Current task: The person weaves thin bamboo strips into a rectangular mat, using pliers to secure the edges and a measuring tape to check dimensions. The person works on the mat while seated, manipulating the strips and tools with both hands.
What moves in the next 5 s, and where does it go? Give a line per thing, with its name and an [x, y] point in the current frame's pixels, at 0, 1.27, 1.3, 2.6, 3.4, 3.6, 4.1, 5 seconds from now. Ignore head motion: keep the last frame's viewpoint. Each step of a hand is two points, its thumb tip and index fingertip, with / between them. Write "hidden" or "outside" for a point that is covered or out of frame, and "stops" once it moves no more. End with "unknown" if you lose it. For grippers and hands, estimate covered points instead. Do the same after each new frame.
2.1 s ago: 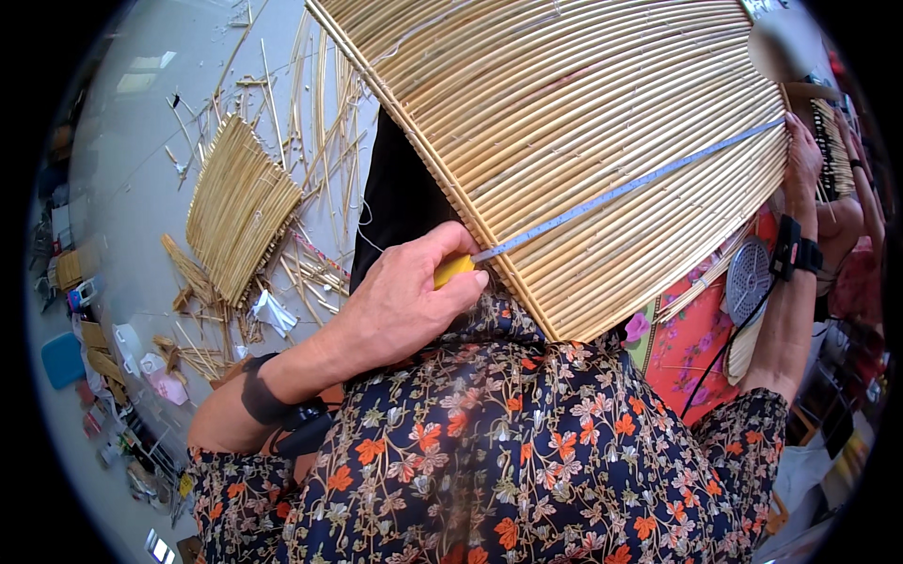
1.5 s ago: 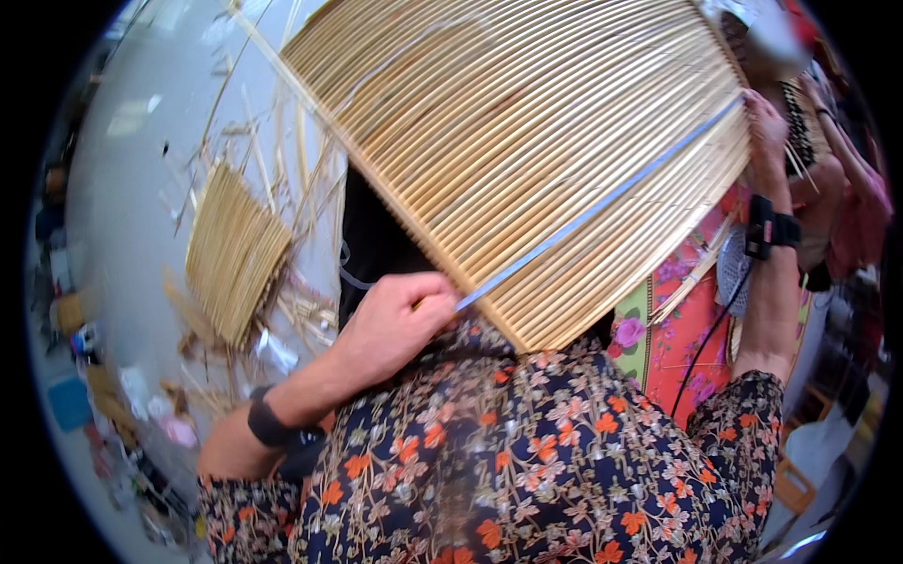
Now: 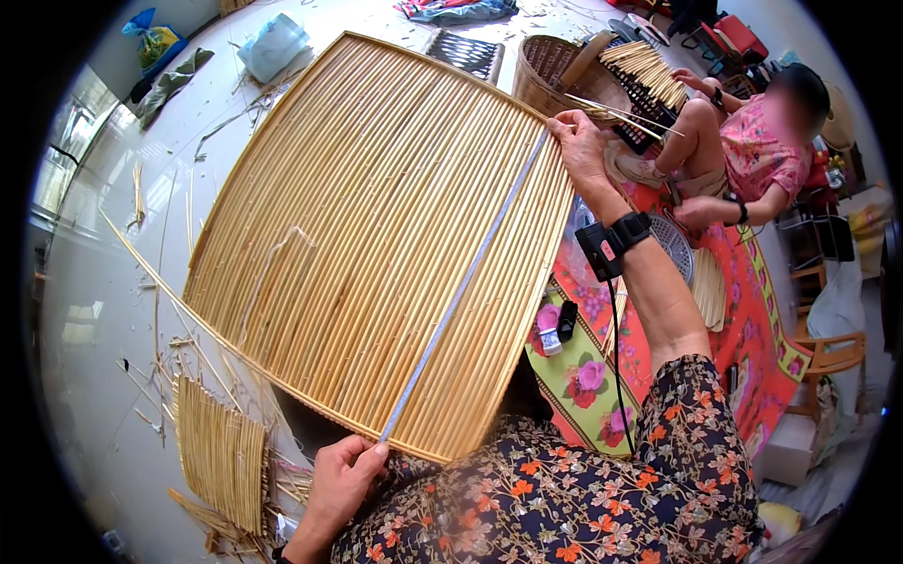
measuring tape with yellow case: [463, 286] [460, 308] [460, 308] [462, 309] [453, 306] [455, 305] [426, 280] [308, 328]
large rectangular bamboo mat: [384, 240] [408, 268] [410, 271] [418, 263] [410, 268] [406, 269] [391, 245] [381, 245]
left hand: [382, 448]/[385, 461] [375, 457]/[384, 454] [375, 456]/[385, 454] [376, 446]/[389, 455] [375, 449]/[388, 458] [381, 452]/[393, 463] [329, 437]/[332, 437] [284, 455]/[297, 461]
right hand: [550, 122]/[555, 122] [564, 111]/[560, 112] [561, 109]/[557, 110] [560, 108]/[558, 109] [545, 99]/[543, 100] [537, 99]/[534, 101] [534, 101]/[531, 105] [527, 71]/[519, 92]

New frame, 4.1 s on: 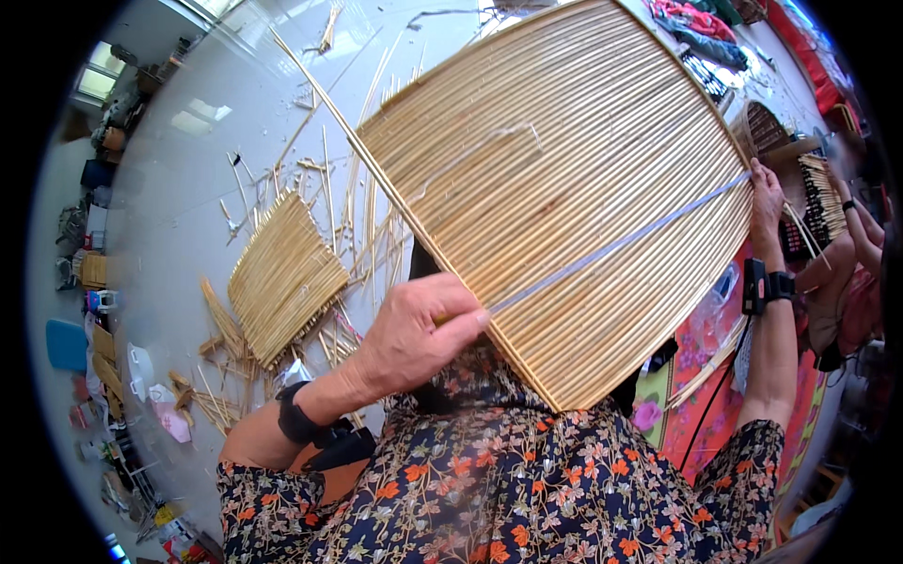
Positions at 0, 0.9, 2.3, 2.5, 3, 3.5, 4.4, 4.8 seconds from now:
measuring tape with yellow case: [621, 243] [512, 212] [562, 189] [568, 209] [544, 194] [532, 143] [526, 143] [509, 143]
left hand: [480, 318]/[475, 320] [402, 310]/[411, 323] [399, 326]/[409, 338] [396, 346]/[408, 352] [393, 338]/[401, 344] [402, 314]/[409, 325] [402, 315]/[411, 325] [393, 325]/[405, 334]
right hand: [756, 162]/[750, 163] [763, 135]/[748, 146] [603, 178]/[569, 202] [633, 137]/[610, 139] [652, 71]/[640, 73] [629, 12]/[627, 14] outside [588, 2]/[589, 5]

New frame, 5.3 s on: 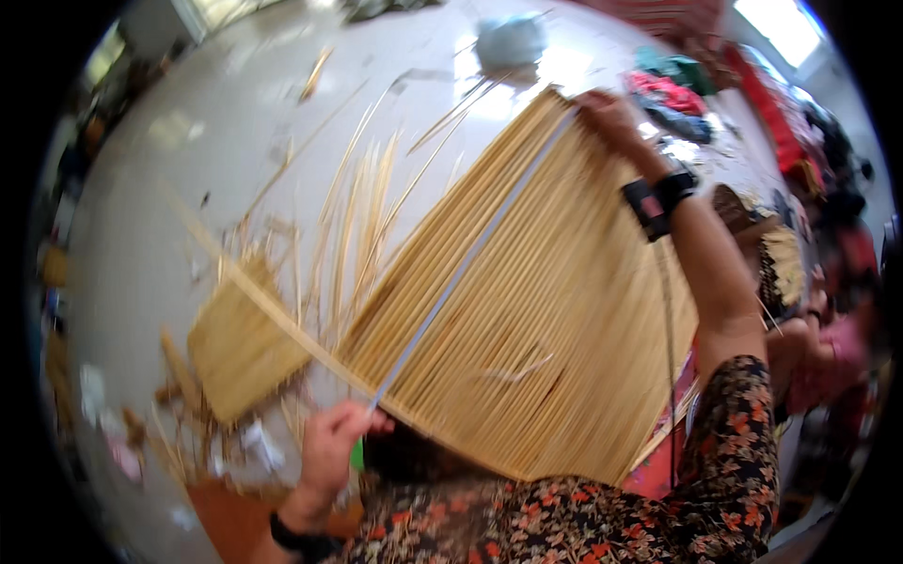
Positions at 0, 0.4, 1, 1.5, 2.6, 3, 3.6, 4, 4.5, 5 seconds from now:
measuring tape with yellow case: [468, 259] [485, 281] [483, 281] [476, 279] [475, 278] [479, 280] [483, 280] [501, 253] [489, 278] [490, 279]
large rectangular bamboo mat: [536, 296] [546, 326] [552, 331] [548, 331] [546, 331] [549, 333] [549, 337] [557, 312] [549, 335] [550, 336]
left hand: [367, 411]/[381, 420] [374, 414]/[388, 425] [368, 404]/[382, 416] [363, 398]/[377, 411] [350, 393]/[369, 411] [361, 398]/[375, 411] [367, 404]/[375, 414] [359, 407]/[367, 418] [369, 411]/[378, 420] [372, 409]/[381, 417]
right hand: [591, 100]/[587, 106] [619, 99]/[611, 101] [625, 99]/[619, 102] [620, 101]/[616, 103] [625, 101]/[620, 102] [629, 102]/[624, 104] [631, 114]/[624, 113] [619, 112]/[615, 116] [635, 112]/[626, 115] [636, 111]/[628, 113]

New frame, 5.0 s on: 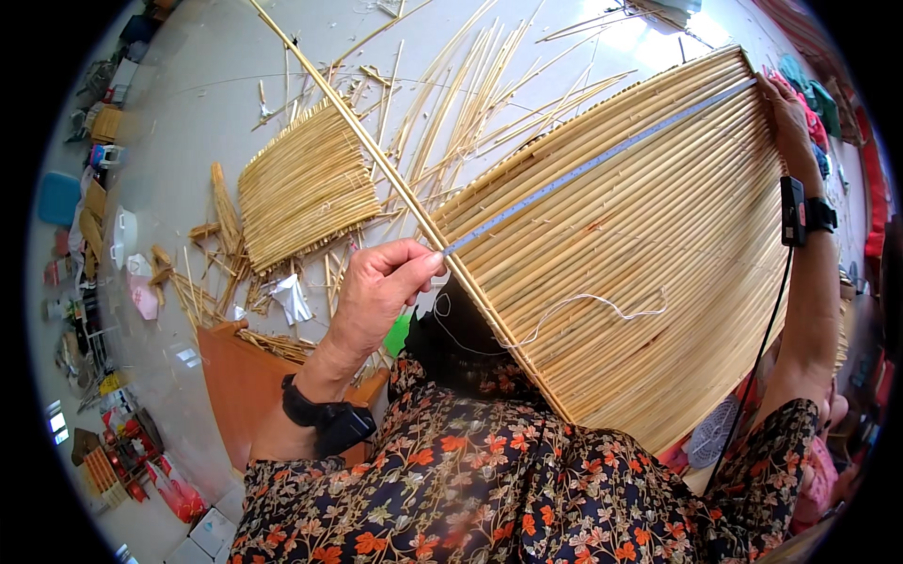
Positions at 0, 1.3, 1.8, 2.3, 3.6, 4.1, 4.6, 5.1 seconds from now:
measuring tape with yellow case: [595, 162] [670, 231] [690, 267] [694, 318] [685, 206] [684, 177] [678, 265] [667, 282]
large rectangular bamboo mat: [628, 250] [651, 249] [651, 249] [651, 249] [651, 204] [636, 201] [644, 219] [639, 235]
left hand: [436, 259]/[442, 272] [516, 323]/[511, 334] [528, 342]/[522, 351] [543, 389]/[531, 398] [535, 207]/[544, 211] [539, 143]/[534, 162] [537, 281]/[523, 291] [548, 280]/[534, 290]
right hand: [761, 75]/[753, 75] [778, 126]/[773, 124] [794, 188]/[790, 186] [798, 237]/[794, 234] [799, 216]/[790, 223] [788, 224]/[778, 228] [791, 257]/[784, 252] [794, 286]/[788, 271]

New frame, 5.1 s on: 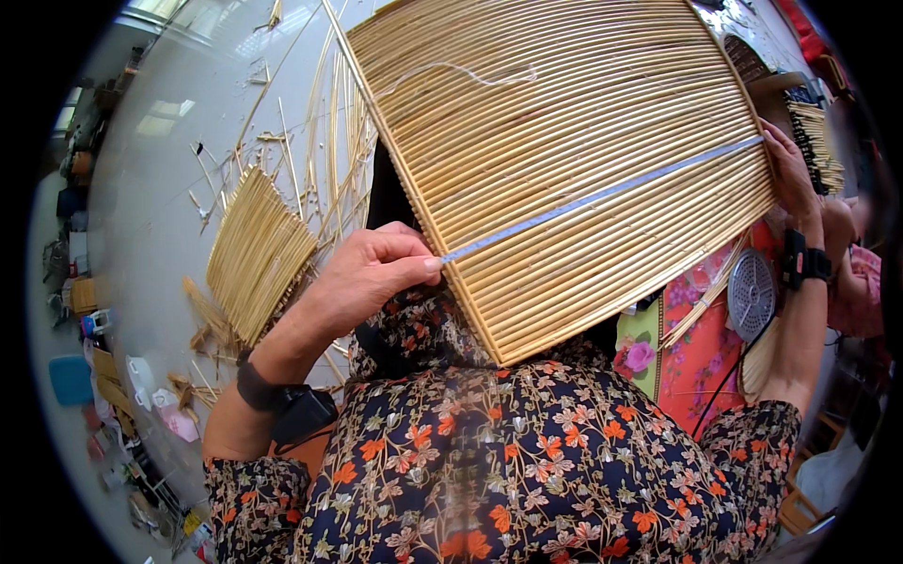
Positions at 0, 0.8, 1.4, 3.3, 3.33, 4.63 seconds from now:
measuring tape with yellow case: [600, 195] [613, 222] [615, 229] [627, 228] [622, 230] [612, 246]
large rectangular bamboo mat: [564, 155] [579, 162] [579, 162] [565, 154] [559, 158] [580, 181]
left hand: [436, 265]/[436, 278] [457, 279]/[452, 296] [460, 288]/[456, 305] [449, 306]/[446, 317] [450, 306]/[446, 316] [469, 307]/[464, 323]
right hand: [766, 131]/[753, 118] [781, 152]/[766, 136] [779, 155]/[766, 140] [773, 167]/[764, 156] [775, 168]/[766, 158] [780, 169]/[765, 161]

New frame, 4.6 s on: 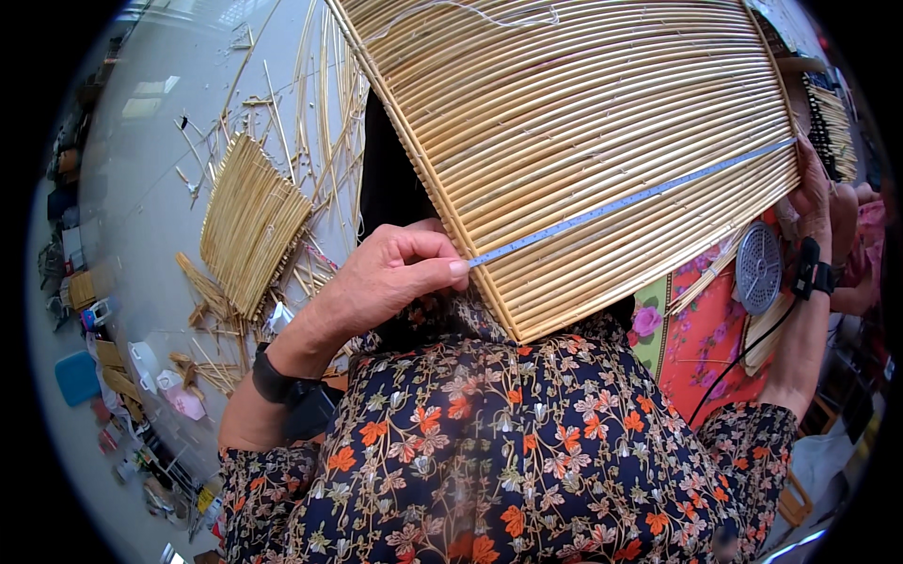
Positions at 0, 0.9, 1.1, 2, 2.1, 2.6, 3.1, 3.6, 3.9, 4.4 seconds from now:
measuring tape with yellow case: [628, 200] [632, 204] [632, 204] [625, 171] [614, 138] outside outside outside outside outside
large rectangular bamboo mat: [586, 130] [592, 133] [589, 131] [576, 93] [574, 88] [566, 72] [570, 76] [584, 78] [596, 81] [608, 84]
left hand: [466, 269]/[460, 289] [469, 268]/[461, 289] [470, 274]/[463, 293] [429, 254]/[426, 262] [405, 228]/[402, 239] [267, 53]/[280, 73] [279, 21]/[282, 41] [283, 11]/[300, 25] [287, 15]/[301, 27] [289, 9]/[309, 20]
right hand: [798, 135]/[782, 125] [800, 139]/[785, 123] [798, 134]/[787, 123] [801, 121]/[795, 117] [807, 106]/[801, 98] unknown

